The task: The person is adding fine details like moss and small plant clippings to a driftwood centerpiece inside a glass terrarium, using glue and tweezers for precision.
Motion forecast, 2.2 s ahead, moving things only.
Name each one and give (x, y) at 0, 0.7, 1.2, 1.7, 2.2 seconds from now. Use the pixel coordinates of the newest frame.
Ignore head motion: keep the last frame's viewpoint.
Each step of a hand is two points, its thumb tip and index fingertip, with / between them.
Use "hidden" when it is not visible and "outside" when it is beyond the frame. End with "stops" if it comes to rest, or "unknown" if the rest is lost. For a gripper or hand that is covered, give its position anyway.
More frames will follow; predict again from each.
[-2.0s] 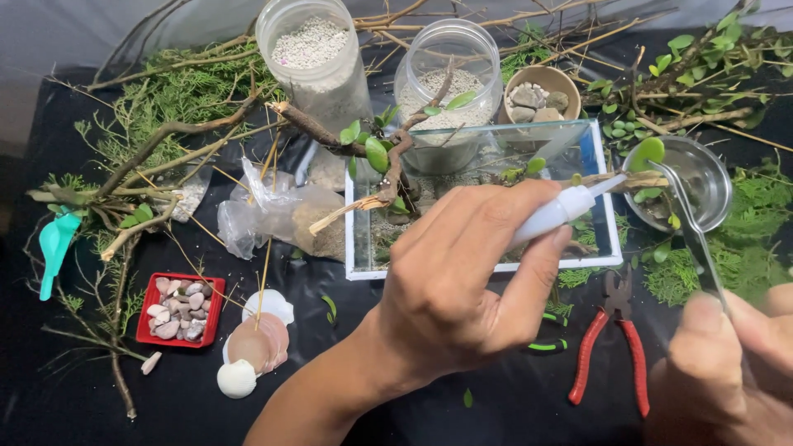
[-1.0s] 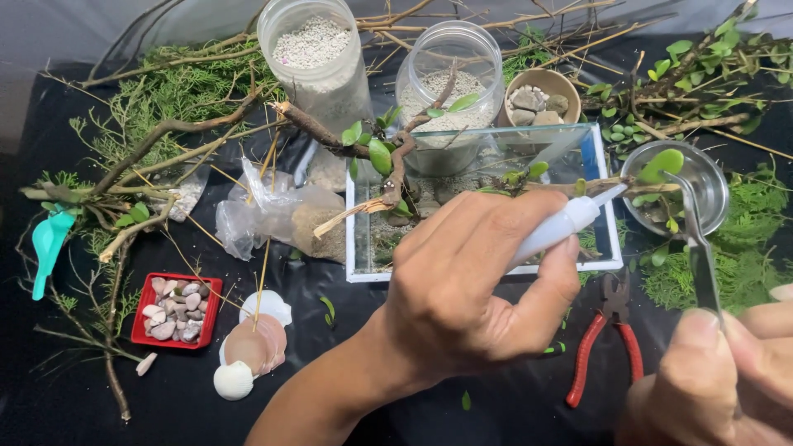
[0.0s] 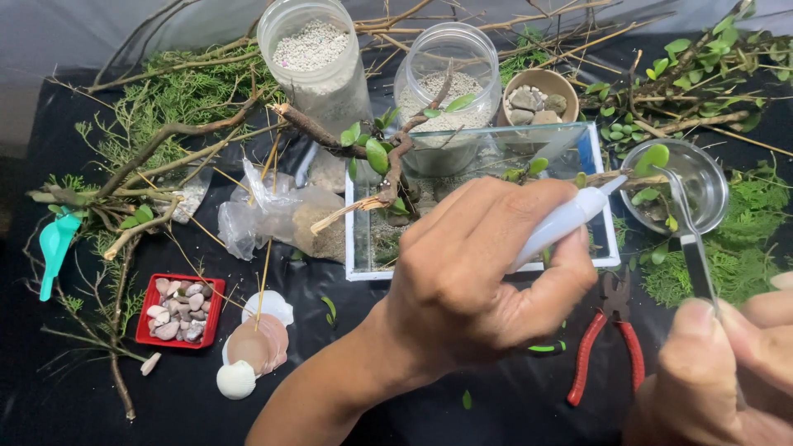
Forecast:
small white glue bottle: (564, 219) (568, 216) (573, 214) (582, 214) (588, 211)
left hand: (568, 218)/(571, 195) (568, 213)/(578, 196) (571, 212)/(583, 196) (584, 211)/(591, 196) (583, 211)/(593, 191)
right hand: (690, 338)/(675, 365) (710, 314)/(713, 363) (710, 313)/(719, 343) (709, 311)/(721, 357) (705, 315)/(723, 336)

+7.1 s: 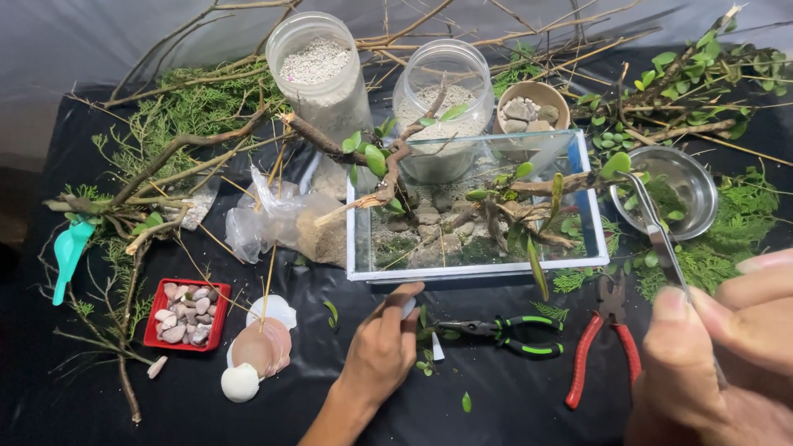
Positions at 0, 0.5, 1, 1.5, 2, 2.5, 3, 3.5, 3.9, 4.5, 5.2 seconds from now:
white pointed glue cap: (437, 348) (437, 348) (449, 352) (463, 356) (533, 227) (565, 185) (574, 184) (581, 182) (585, 179) (579, 184) (571, 186)
curved metal tweezers: (664, 250) (663, 247) (658, 249) (657, 247) (654, 248) (655, 246) (659, 236) (662, 227) (640, 240) (643, 239) (625, 271)
round green leaf: (616, 165) (614, 163) (612, 166) (612, 168) (610, 167) (612, 164) (621, 175) (621, 175) (627, 174) (622, 180) (615, 171)
left hand: (410, 315)/(411, 295) (412, 316)/(404, 286) (452, 356)/(447, 356) (461, 364)/(455, 377) (523, 249)/(511, 258) (549, 204)/(546, 215) (556, 202)/(555, 216) (562, 203)/(566, 214) (571, 205)/(569, 213) (567, 203)/(565, 219) (569, 199)/(556, 220)
right hand: (675, 316)/(700, 322) (668, 317)/(660, 330) (669, 313)/(711, 342) (671, 308)/(702, 316) (669, 289)/(696, 312) (666, 291)/(707, 309) unknown

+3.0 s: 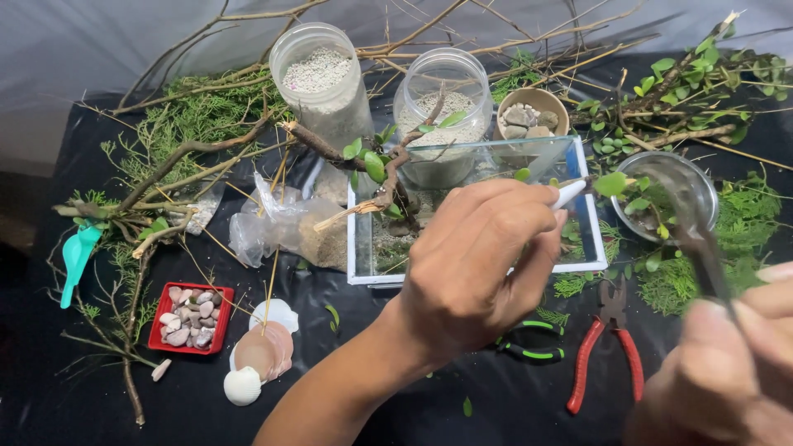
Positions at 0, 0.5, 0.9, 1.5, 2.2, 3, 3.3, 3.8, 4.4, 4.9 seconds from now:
white pointed glue cap: (569, 193) (575, 191) (579, 189) (573, 193) (566, 195) (560, 199) (556, 206) (514, 268) (381, 307) (381, 304)
curved metal tweezers: (655, 243) (658, 234) (637, 247) (640, 246) (622, 278) (613, 261) (616, 266) (626, 289) (527, 369) (503, 339)
left hand: (551, 211)/(550, 224) (557, 212)/(561, 222) (565, 214)/(564, 222) (562, 212)/(560, 227) (563, 208)/(551, 228) (557, 210)/(546, 229) (553, 217)/(539, 238) (511, 294)/(490, 303) (367, 323)/(375, 316) (374, 312)/(386, 299)

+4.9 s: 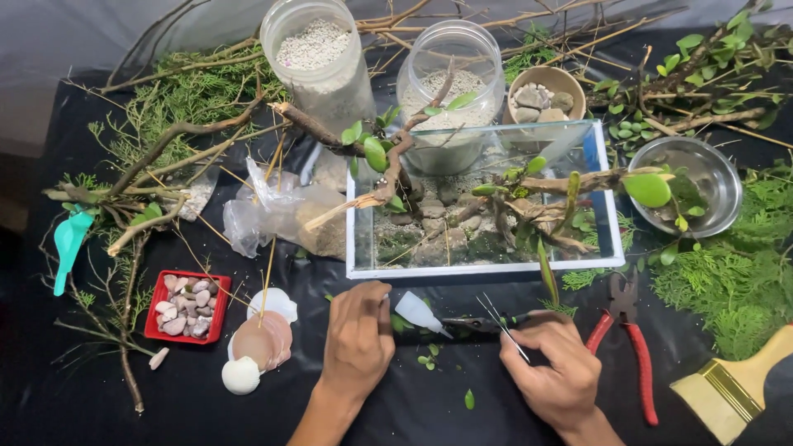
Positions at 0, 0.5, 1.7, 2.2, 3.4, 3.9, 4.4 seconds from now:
small white glue bottle: (419, 312) (437, 322) (363, 312) stops
curved metal tweezers: (508, 334) (509, 330) (505, 325) (508, 311) (508, 313) (609, 300) (716, 246)
left hand: (374, 305)/(386, 291) (414, 319)/(428, 307) (371, 311)/(360, 302) (395, 332)/(383, 339) (427, 324)/(435, 317) (432, 313)/(434, 302) (436, 315)/(438, 309)
right hand: (505, 331)/(514, 342) (506, 329)/(514, 340) (505, 327)/(512, 334) (517, 321)/(518, 313) (518, 326)/(520, 313) (628, 311)/(620, 304) (732, 263)/(724, 257)

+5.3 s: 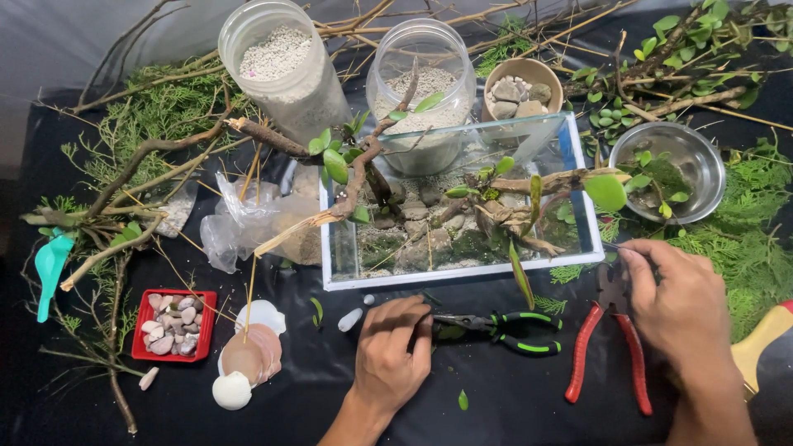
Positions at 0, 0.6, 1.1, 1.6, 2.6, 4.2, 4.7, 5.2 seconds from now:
curved metal tweezers: (619, 249) (652, 244) (675, 170) (693, 113) (438, 175) hidden hidden (439, 172)
right hand: (629, 258)/(622, 253) (677, 247)/(665, 249) unknown

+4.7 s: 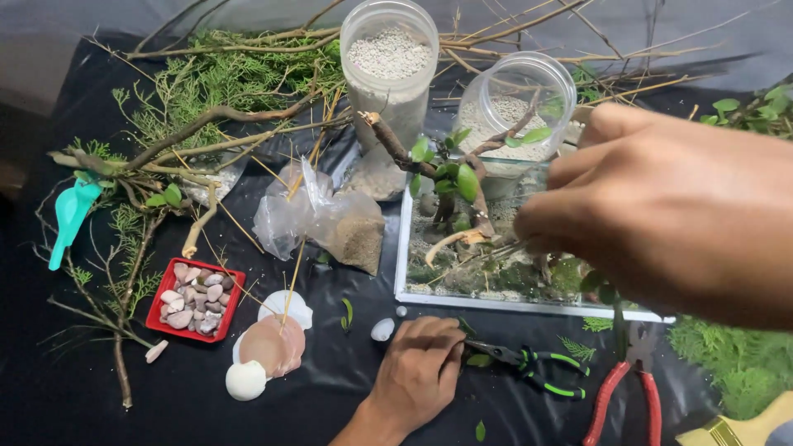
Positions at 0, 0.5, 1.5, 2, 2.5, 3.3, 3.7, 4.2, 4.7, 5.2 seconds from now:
curved metal tweezers: hidden (521, 206) (509, 219) (522, 198) (730, 138) (691, 340) (690, 319) (717, 304) (727, 304) (710, 303)
round green leaf: (757, 271) (757, 271) (757, 271) (757, 271) (757, 271) (757, 271) (757, 271) outside outside outside
forked driftwood branch with leaves: (595, 282) (595, 282) (595, 282) (595, 282) (595, 282) (595, 282) (595, 282) (663, 246) (671, 246) (664, 249)
right hand: (544, 249)/(547, 251) (550, 194)/(540, 188) (561, 210)/(514, 206) (568, 208)/(536, 192) (553, 385)/(566, 353) (752, 383)/(729, 336) (769, 404)/(732, 329) (783, 357)/(767, 317) outside/(767, 313) (783, 348)/(756, 313)

